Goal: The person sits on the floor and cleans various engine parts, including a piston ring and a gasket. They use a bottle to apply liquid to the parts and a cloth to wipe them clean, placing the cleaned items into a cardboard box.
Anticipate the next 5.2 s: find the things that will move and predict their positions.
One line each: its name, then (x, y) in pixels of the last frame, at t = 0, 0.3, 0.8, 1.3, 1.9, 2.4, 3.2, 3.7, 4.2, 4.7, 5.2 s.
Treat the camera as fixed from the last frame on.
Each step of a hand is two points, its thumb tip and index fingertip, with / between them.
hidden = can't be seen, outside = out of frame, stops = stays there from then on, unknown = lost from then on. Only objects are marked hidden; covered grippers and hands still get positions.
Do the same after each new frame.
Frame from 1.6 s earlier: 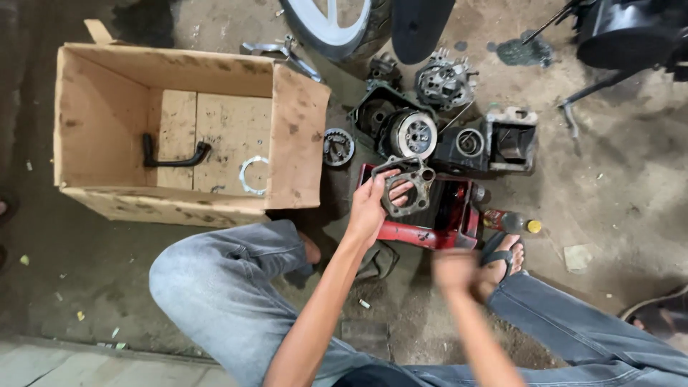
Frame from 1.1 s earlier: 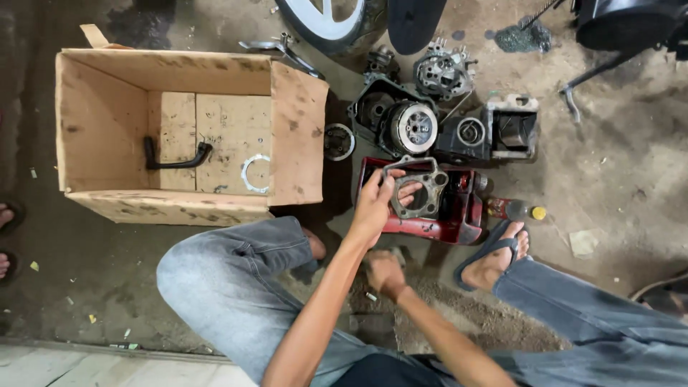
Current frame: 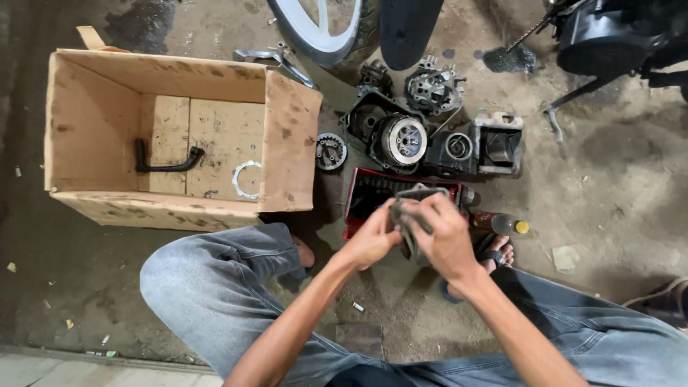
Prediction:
metal cylinder gasket with round and rectangular openings: (417, 209) (412, 208) (411, 197) (415, 183) (412, 185) (413, 182) (408, 189) (401, 184) (393, 186) (394, 185) (404, 199)
dirty grey cloth rag: (414, 223) (410, 209) (405, 214) (406, 196) (411, 199) (398, 198) (383, 220) (388, 230) (385, 228) (439, 217) (425, 233)
left hand: (404, 239)/(414, 202) (402, 228)/(415, 199) (400, 204)/(414, 186) (401, 207)/(411, 175) (404, 209)/(407, 174) (400, 213)/(403, 178) (379, 190)/(392, 176) (374, 189)/(386, 172) (363, 191)/(377, 175) (363, 190)/(379, 177) (373, 193)/(389, 185)
right hand: (406, 216)/(406, 210) (393, 204)/(405, 194) (401, 188)/(414, 181) (410, 189)/(404, 183) (425, 187)/(419, 167) (418, 195)/(408, 180) (392, 218)/(384, 207) (409, 217)/(403, 200) (402, 226)/(394, 216) (450, 201)/(453, 194) (418, 216)/(427, 210)

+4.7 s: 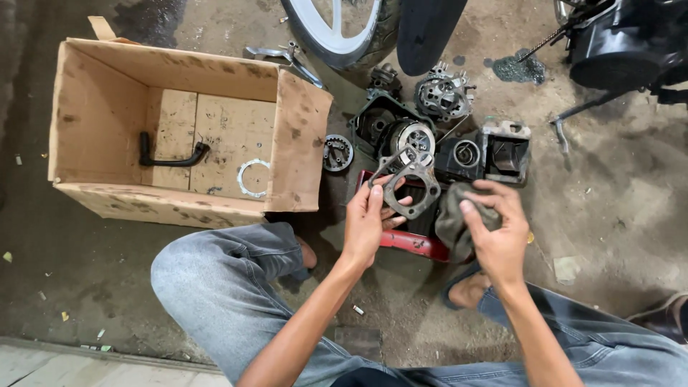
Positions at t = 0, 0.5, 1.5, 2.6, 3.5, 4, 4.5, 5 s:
metal cylinder gasket with round and rectangular openings: (406, 185) (416, 199) (406, 210) (406, 213) (399, 195) (389, 196) (423, 188) (407, 199)
dirty grey cloth rag: (462, 218) (447, 233) (435, 205) (447, 195) (415, 225) (424, 216) (426, 240) (471, 202)
left hand: (376, 188)/(392, 176) (385, 192)/(402, 185) (405, 196)/(416, 200) (405, 199)/(413, 174) (387, 183)/(394, 158) (371, 179)/(380, 157) (382, 181)/(396, 162) (368, 178)/(393, 161)
right hand: (463, 204)/(466, 196) (429, 216)/(439, 211) (418, 225)/(416, 210) (445, 205)/(439, 192) (394, 240)/(387, 226) (404, 235)/(396, 218) (447, 212)/(444, 205) (479, 192)/(488, 177)

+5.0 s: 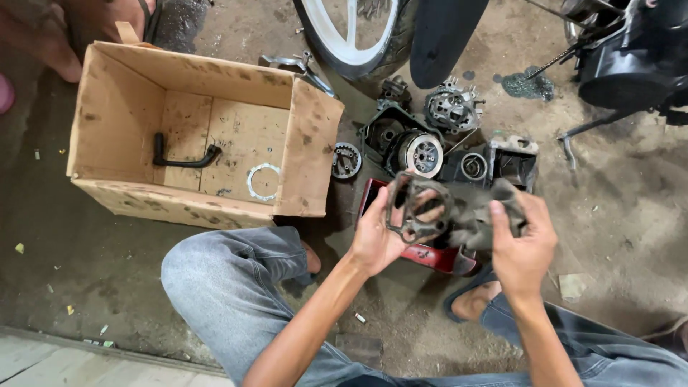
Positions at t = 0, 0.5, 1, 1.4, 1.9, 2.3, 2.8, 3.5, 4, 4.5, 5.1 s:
metal cylinder gasket with round and rectangular openings: (418, 209) (415, 225) (413, 229) (417, 228) (417, 226) (419, 225) (422, 216) (418, 206) (410, 205) (414, 207) (421, 206)
dirty grey cloth rag: (482, 215) (433, 210) (429, 219) (444, 209) (441, 207) (448, 207) (456, 230) (447, 244) (423, 255) (417, 256) (416, 242)
left hand: (381, 186)/(406, 171) (389, 191)/(417, 173) (398, 199)/(429, 185) (406, 192)/(436, 170) (402, 196)/(429, 173) (403, 198)/(429, 176) (388, 185)/(419, 162) (379, 181)/(408, 169) (371, 180)/(397, 171) (383, 184)/(406, 182) (393, 193)/(421, 168)
right hand: (491, 205)/(500, 190) (420, 235)/(412, 219) (435, 211)/(428, 207) (430, 211)/(430, 202) (429, 211)/(429, 208) (440, 206)/(440, 198) (448, 216)/(442, 208) (440, 232)/(439, 222) (410, 246)/(408, 232) (400, 253)/(395, 235) (398, 231)/(397, 218)

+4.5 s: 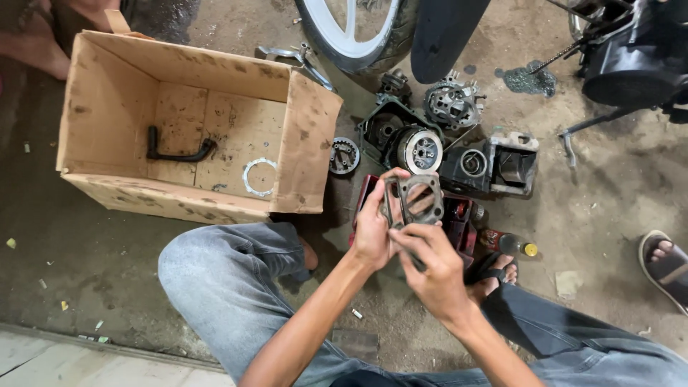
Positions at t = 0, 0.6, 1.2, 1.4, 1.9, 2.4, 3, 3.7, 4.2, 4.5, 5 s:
metal cylinder gasket with round and rectangular openings: (414, 203) (422, 202) (416, 211) (411, 211) (404, 202) (401, 204) (400, 201) (407, 201) (415, 206) (417, 212) (419, 221)
dirty grey cloth rag: (416, 253) (420, 238) (451, 218) (428, 229) (418, 251) (429, 248) (412, 263) (424, 254) (438, 248) (453, 237) (447, 230)
left hand: (383, 180)/(406, 178) (392, 188)/(421, 164) (386, 183)/(425, 168) (382, 178)/(425, 163) (365, 173)/(411, 158) (361, 175)/(406, 163) (363, 174)/(407, 163) (366, 174)/(408, 163) (376, 174)/(422, 165) (383, 180)/(428, 175) (406, 196)/(440, 202)
right hand: (399, 250)/(394, 232) (398, 228)/(397, 214) (453, 197)/(453, 186) (421, 218)/(420, 209) (410, 232)/(407, 229) (420, 228)/(421, 224) (406, 247)/(405, 229) (410, 232)/(411, 226) (424, 227)/(424, 223) (442, 210)/(445, 209) (422, 205)/(424, 201)

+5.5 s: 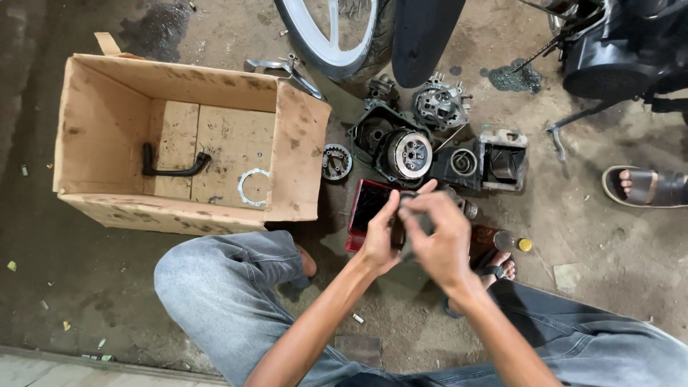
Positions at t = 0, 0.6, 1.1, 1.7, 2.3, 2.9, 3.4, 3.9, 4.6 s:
metal cylinder gasket with round and rectangular openings: (405, 218) (409, 210) (394, 208) (319, 199) (258, 185) (268, 189) stops
dirty grey cloth rag: (418, 227) (409, 244) (436, 266) (396, 300) (420, 296) (427, 298) stops
thin dark metal gasket: (439, 105) (439, 105) (439, 105) (439, 105) (439, 105) (439, 105) (456, 117) (476, 163) (421, 205)
left hand: (397, 185)/(435, 185) (383, 190)/(418, 182) (366, 177)/(406, 173) (311, 187)/(306, 175) (246, 183)/(238, 189) (254, 178)/(240, 174) (391, 254)/(393, 247) (413, 198)/(406, 186) (414, 217)/(421, 187)
right hand: (401, 211)/(405, 207) (384, 231)/(387, 224) (428, 257)/(425, 247) (404, 307)/(403, 293) (422, 285)/(424, 274) (462, 159)/(458, 163) (462, 139)/(461, 142) (484, 170)/(482, 166) (489, 248)/(498, 254)

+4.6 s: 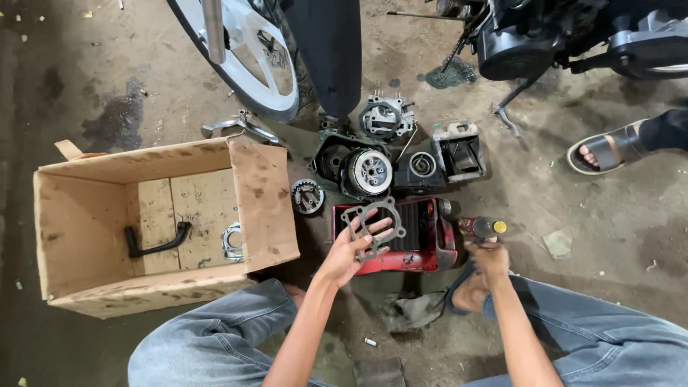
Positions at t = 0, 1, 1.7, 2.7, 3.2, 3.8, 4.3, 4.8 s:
plastic bottle with yellow cap: (482, 227) (491, 198) (426, 248) (465, 238) (465, 230) (446, 233) (435, 243) (436, 265)
thin dark metal gasket: (373, 227) (374, 224) (375, 216) (377, 222) (390, 236) (389, 241) (390, 239) (388, 228)
left hand: (371, 239)/(373, 208) (368, 256)/(371, 204) (363, 222)/(369, 194) (367, 229)/(372, 202) (379, 242)/(388, 216) (387, 244)/(391, 213) (388, 253)/(392, 213) (374, 252)/(376, 203)
right hand: (468, 245)/(478, 248) (478, 212)/(494, 178) (426, 267)/(421, 228) (447, 254)/(449, 217) (447, 243)/(451, 207) (429, 249)/(428, 211) (420, 261)/(415, 223) (428, 283)/(413, 240)

